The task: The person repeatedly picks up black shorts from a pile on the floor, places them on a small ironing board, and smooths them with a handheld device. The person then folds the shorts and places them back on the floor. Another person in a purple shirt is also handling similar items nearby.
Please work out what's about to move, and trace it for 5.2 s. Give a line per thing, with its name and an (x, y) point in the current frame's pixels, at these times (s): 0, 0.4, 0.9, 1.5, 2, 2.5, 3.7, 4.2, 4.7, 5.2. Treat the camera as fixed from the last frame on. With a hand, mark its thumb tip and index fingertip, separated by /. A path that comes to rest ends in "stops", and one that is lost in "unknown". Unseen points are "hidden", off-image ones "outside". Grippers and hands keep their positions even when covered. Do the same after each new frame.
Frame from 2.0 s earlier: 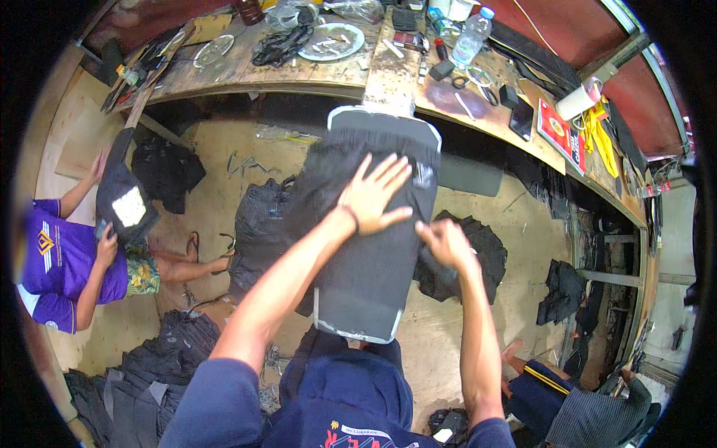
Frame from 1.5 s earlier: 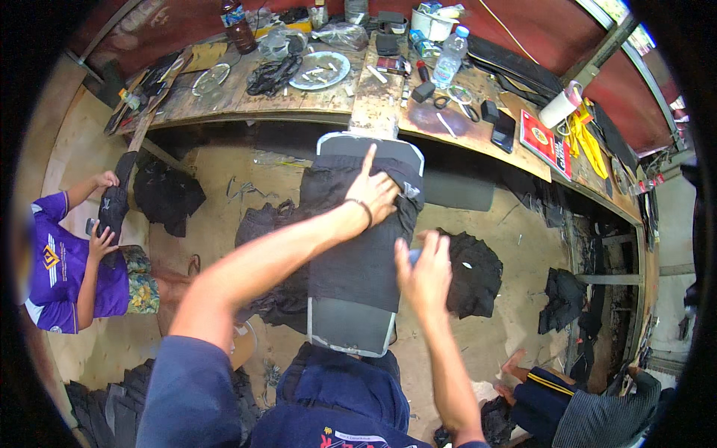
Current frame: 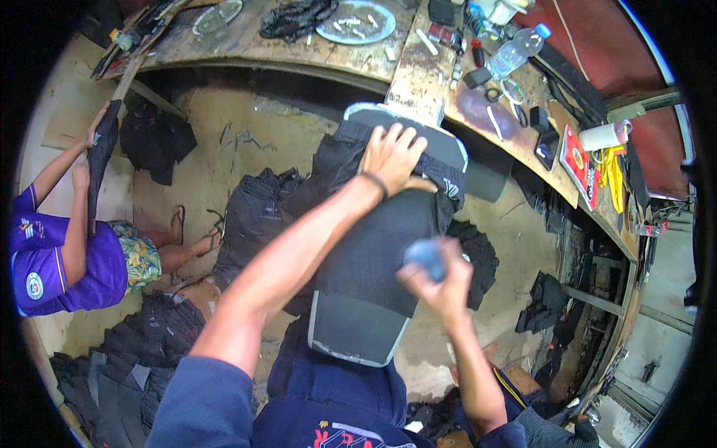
black shorts with patterned pocket: (375, 224) (352, 319) (383, 265) (398, 207) (397, 207) (405, 200) (358, 313) (355, 283) (347, 209) (355, 228)
blue-gray handheld smoothing block: (425, 260) (385, 306) (424, 265) (429, 201) (379, 269) (356, 236) (408, 336) (387, 292) (364, 242) (336, 315)
left hand: (428, 190)/(416, 150) (322, 306)/(322, 296) (397, 247)/(355, 193) (435, 174)/(415, 103) (441, 176)/(437, 113) (443, 180)/(438, 116) (309, 313)/(308, 308) (385, 284)/(402, 233) (420, 236)/(454, 181) (420, 235)/(451, 182)
right hand: (392, 257)/(420, 231) (355, 301)/(390, 280) (394, 252)/(434, 242) (408, 222)/(433, 207) (366, 263)/(381, 243) (346, 255)/(361, 235) (387, 328)/(410, 339) (422, 296)/(424, 301) (346, 258)/(373, 243) (329, 308)/(346, 284)

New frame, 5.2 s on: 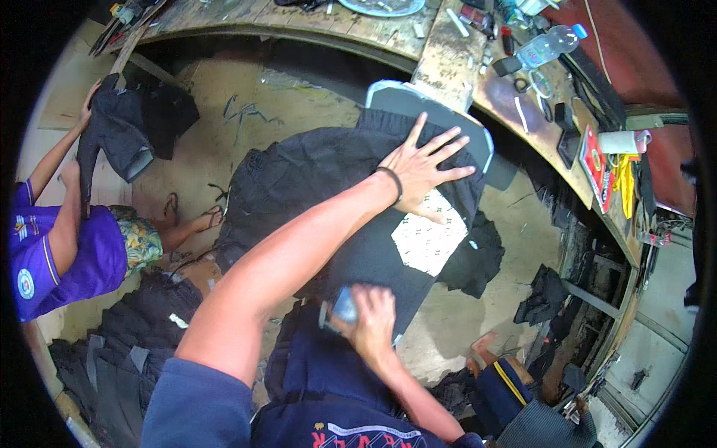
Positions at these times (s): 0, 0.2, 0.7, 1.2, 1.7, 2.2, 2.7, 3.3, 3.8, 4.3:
black shorts with patterned pocket: (370, 213) (367, 215) (365, 213) (379, 293) (401, 207) (403, 179) (409, 195) (401, 206) (400, 202) (385, 380)
blue-gray handheld smoothing block: (346, 306) (374, 274) (403, 306) (301, 288) (467, 187) (487, 169) (386, 210) (383, 291) (470, 239) (411, 413)
left hand: (439, 224)/(475, 172) (439, 221)/(474, 170) (440, 218)/(471, 163) (321, 297)/(323, 289) (397, 164)/(355, 117) (412, 202)/(398, 194) (419, 188)/(410, 149) (424, 183)/(416, 98) (405, 172)/(375, 111) (360, 421)/(371, 397)
right hand: (339, 297)/(359, 273) (353, 296)/(374, 277) (388, 304)/(415, 281) (292, 293)/(313, 262) (438, 191)/(478, 184) (467, 167)/(499, 165) (363, 238)/(386, 211) (378, 272)/(395, 249) (466, 217)/(476, 206) (421, 389)/(410, 390)

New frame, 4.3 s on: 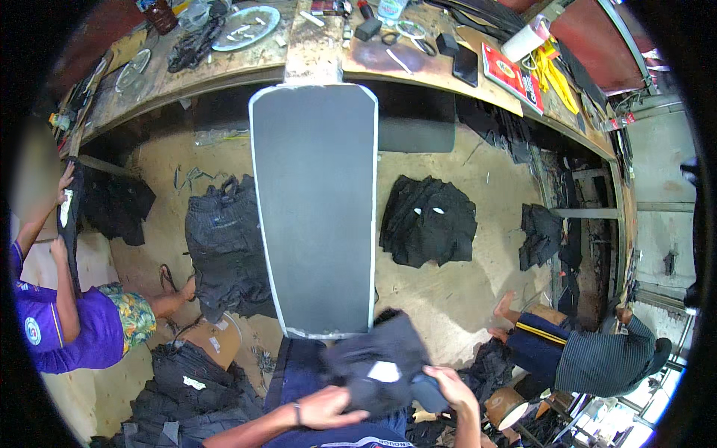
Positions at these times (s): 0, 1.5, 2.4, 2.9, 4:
black shorts with patterned pocket: (379, 364) (437, 220) stops
black shorts with white logo: (227, 246) (329, 344) (314, 206) (313, 212) (308, 212)
blue-gray handheld smoothing block: (429, 392) (402, 352) (404, 221) (394, 266) (306, 287)
left hand: (367, 413)/(372, 386) (298, 322)/(276, 319) (328, 207)/(309, 154) (343, 204)/(333, 184) (348, 184)/(340, 106)
right hand: (426, 362)/(420, 369) (378, 332)/(389, 328) (368, 195)/(396, 210) (362, 239)/(387, 234) (297, 277)/(304, 255)

